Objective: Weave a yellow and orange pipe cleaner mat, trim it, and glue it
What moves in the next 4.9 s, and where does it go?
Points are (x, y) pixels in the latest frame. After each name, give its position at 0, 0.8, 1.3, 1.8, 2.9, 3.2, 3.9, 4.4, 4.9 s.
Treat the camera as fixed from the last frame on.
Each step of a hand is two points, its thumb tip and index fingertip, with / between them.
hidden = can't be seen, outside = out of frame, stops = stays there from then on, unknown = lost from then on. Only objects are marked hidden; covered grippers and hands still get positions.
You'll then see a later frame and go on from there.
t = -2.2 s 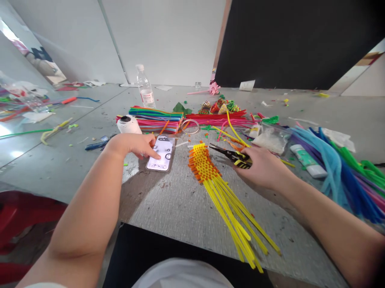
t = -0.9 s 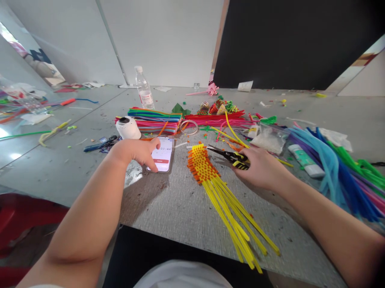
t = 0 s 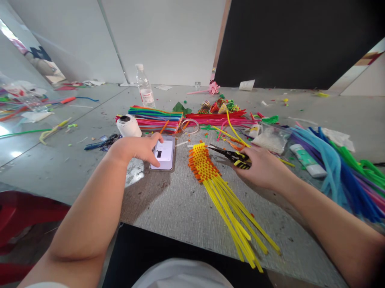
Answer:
yellow and orange woven pipe cleaner mat: (204, 166) (204, 166) (204, 166) (204, 166) (204, 166) (204, 166) (204, 166) (204, 166) (209, 154)
left hand: (159, 166)/(160, 144) (153, 154)/(157, 145) (158, 159)/(158, 144) (156, 168)/(160, 144) (173, 161)/(161, 142) (161, 168)/(162, 146) (154, 166)/(161, 146) (197, 155)/(186, 147) (199, 141)/(193, 142)
right hand: (234, 164)/(237, 159) (234, 165)/(237, 160) (234, 165)/(237, 160) (235, 165)/(236, 156) (234, 165)/(237, 157) (235, 165)/(236, 157) (234, 165)/(237, 158) (234, 165)/(238, 156) (229, 161)/(241, 150)

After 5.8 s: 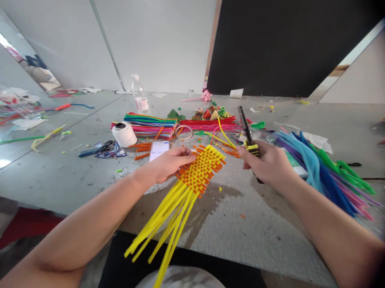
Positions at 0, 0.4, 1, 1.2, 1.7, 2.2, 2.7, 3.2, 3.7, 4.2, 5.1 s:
yellow and orange woven pipe cleaner mat: (200, 171) (201, 193) (202, 146) (190, 145) (175, 130) (181, 138) (182, 143) (183, 145) (184, 146) (184, 147) (188, 152)
black and yellow scissors: (251, 146) (229, 165) (236, 157) (231, 159) (224, 169) (220, 173) stops
left hand: (198, 157)/(192, 160) (209, 178)/(201, 180) (216, 163)/(212, 159) (199, 149)/(199, 147) (196, 148)/(189, 144) (200, 151)/(198, 147) (202, 154)/(200, 149) (203, 164)/(200, 154) (199, 149)/(197, 145) (197, 146)/(194, 142) (200, 149)/(197, 147)
right hand: (235, 146)/(245, 158) (215, 181)/(216, 173) (216, 156)/(218, 155) (215, 158)/(217, 159) (213, 174)/(218, 172) (209, 179)/(219, 181) (206, 180)/(217, 182) (204, 177)/(218, 184) (205, 177)/(218, 186) (206, 177)/(217, 186) (210, 178)/(218, 184)

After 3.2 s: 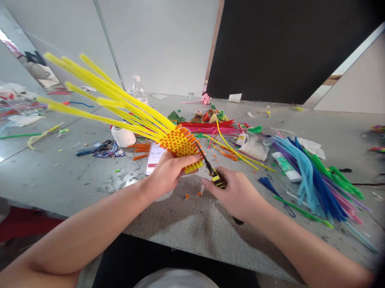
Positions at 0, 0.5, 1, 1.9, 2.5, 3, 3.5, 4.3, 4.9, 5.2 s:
yellow and orange woven pipe cleaner mat: (182, 146) (182, 147) (182, 148) (185, 153) (184, 152) (186, 154) (187, 154) (190, 159) (192, 163) (191, 165)
left hand: (202, 166)/(199, 156) (199, 151)/(197, 147) (196, 148)/(193, 144) (200, 151)/(196, 149) (199, 151)/(196, 148) (199, 150)/(196, 148) (196, 145)/(194, 144) (202, 151)/(198, 150) (203, 154)/(199, 153) (197, 146)/(195, 150)
right hand: (202, 179)/(215, 186) (203, 179)/(216, 188) (204, 178)/(215, 188) (208, 180)/(216, 186) (209, 183)/(216, 185) (209, 181)/(217, 186) (208, 178)/(218, 186) (207, 180)/(211, 178) (209, 182)/(212, 182) (208, 181)/(214, 184)

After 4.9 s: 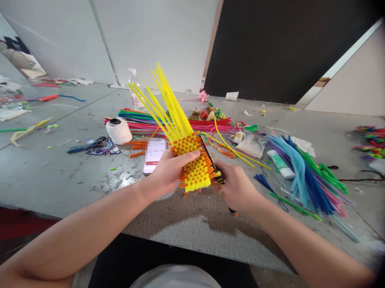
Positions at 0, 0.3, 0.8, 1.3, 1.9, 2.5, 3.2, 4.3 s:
yellow and orange woven pipe cleaner mat: (192, 161) (191, 162) (191, 163) (195, 170) (196, 170) (199, 177) (201, 186) (203, 194)
black and yellow scissors: (217, 174) (216, 174) (219, 170) (218, 173) (217, 173) (225, 156) (249, 163) (249, 163)
left hand: (204, 151)/(200, 150) (198, 143)/(195, 147) (198, 143)/(196, 147) (204, 150)/(203, 153) (205, 152)/(204, 153) (209, 164)/(209, 165) (213, 171)/(210, 173) (213, 174)/(209, 160)
right hand: (208, 179)/(211, 179) (208, 179)/(213, 181) (209, 172)/(218, 178) (209, 181)/(208, 172) (210, 181)/(211, 177) (217, 161)/(232, 155) (208, 165)/(210, 169) (209, 165)/(209, 163)

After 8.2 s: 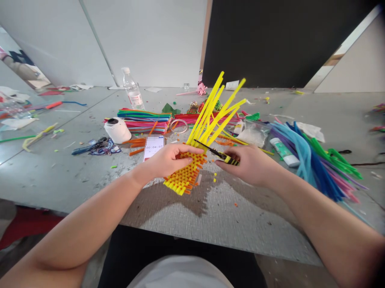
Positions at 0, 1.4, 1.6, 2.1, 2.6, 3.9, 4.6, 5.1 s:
yellow and orange woven pipe cleaner mat: (185, 170) (184, 174) (184, 177) (183, 179) (183, 179) (190, 158) (199, 141) (199, 148)
black and yellow scissors: (226, 158) (227, 159) (226, 161) (222, 161) (222, 157) (251, 168) stops
left hand: (193, 160)/(204, 154) (192, 162)/(205, 157) (193, 166)/(206, 162) (192, 168)/(203, 167) (192, 170)/(204, 167) (192, 147)/(191, 138) (200, 153)/(200, 152) (199, 152)/(192, 156)
right hand: (215, 162)/(225, 165) (219, 164)/(224, 163) (217, 166)/(221, 165) (214, 167)/(220, 169) (213, 161)/(228, 167) (203, 169)/(197, 150) (199, 155)/(198, 152) (197, 154)/(206, 159)

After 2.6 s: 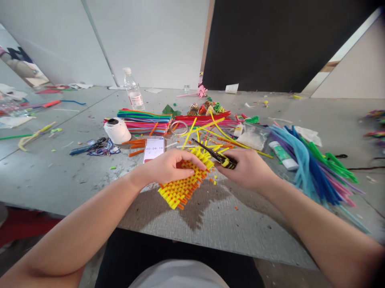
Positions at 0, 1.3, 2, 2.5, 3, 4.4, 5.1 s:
yellow and orange woven pipe cleaner mat: (183, 182) (191, 160) (200, 144) (200, 150) (199, 147) (187, 170) (182, 182)
black and yellow scissors: (223, 160) (253, 172) stops
left hand: (192, 172)/(204, 170) (193, 149)/(191, 140) (201, 156)/(200, 155) (200, 155)/(193, 158) (201, 159)/(197, 153) (201, 159)/(181, 142) (199, 170)/(190, 165)
right hand: (213, 163)/(228, 169) (203, 171)/(197, 152) (200, 157)/(199, 155) (198, 156)/(206, 162) (202, 157)/(205, 152) (202, 162)/(203, 160) (198, 172)/(200, 172)

